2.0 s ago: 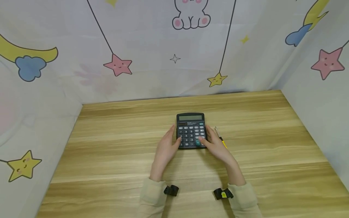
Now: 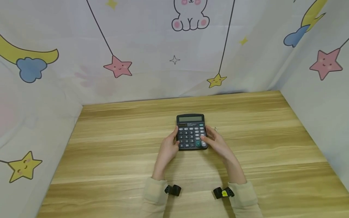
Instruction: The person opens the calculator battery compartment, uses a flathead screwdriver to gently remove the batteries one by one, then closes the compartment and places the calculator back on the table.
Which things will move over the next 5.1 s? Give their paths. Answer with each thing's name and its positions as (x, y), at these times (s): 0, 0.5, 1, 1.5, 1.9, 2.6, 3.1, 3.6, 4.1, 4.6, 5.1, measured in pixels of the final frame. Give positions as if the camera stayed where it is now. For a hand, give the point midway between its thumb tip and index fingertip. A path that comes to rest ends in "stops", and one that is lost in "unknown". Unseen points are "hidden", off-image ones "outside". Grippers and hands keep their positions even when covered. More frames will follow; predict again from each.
left hand: (175, 133) (176, 133) (176, 133) (177, 131) (178, 131) (175, 129) (176, 128) (178, 126) (178, 125) stops
right hand: (201, 131) (201, 130) (202, 130) (200, 132) (202, 131) (202, 129) (200, 127) (199, 127) (200, 126) (201, 125) (203, 122)

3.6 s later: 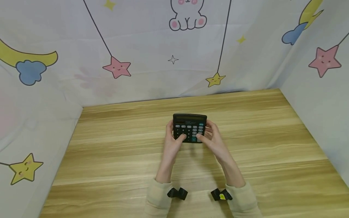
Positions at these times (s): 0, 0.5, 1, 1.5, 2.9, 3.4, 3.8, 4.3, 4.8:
left hand: (177, 126) (177, 124) (177, 122) (177, 123) (178, 131) (178, 133) (178, 131) (179, 132) (181, 132)

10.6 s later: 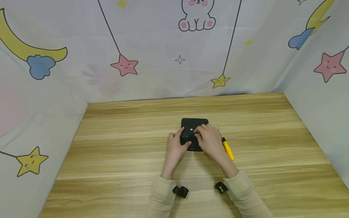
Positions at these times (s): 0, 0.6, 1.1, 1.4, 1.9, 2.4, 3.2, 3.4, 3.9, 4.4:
black battery cover: (194, 136) (193, 137) (195, 140) (195, 143) (196, 147) (199, 153) (199, 156) stops
right hand: (192, 134) (192, 132) (193, 134) (194, 137) (196, 143) (197, 148) stops

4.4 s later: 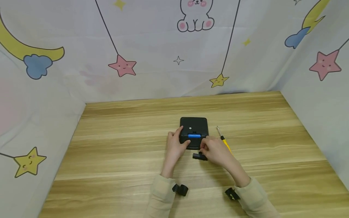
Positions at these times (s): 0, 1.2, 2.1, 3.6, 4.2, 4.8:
right hand: (198, 150) (209, 143) (219, 141) (220, 145) (220, 144) (219, 140)

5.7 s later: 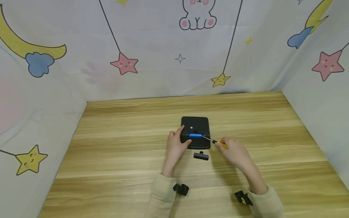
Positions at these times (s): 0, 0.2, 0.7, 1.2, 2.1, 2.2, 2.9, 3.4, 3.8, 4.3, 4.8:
yellow-handled screwdriver: (220, 144) (219, 144) (217, 143) (215, 141) (210, 138) (210, 138) (212, 137) (218, 138) (221, 139) (222, 140) (219, 141)
right hand: (214, 144) (213, 145) (212, 145) (211, 142) (206, 139) (206, 139) (207, 138) (210, 138) (213, 139) (213, 140) (210, 141)

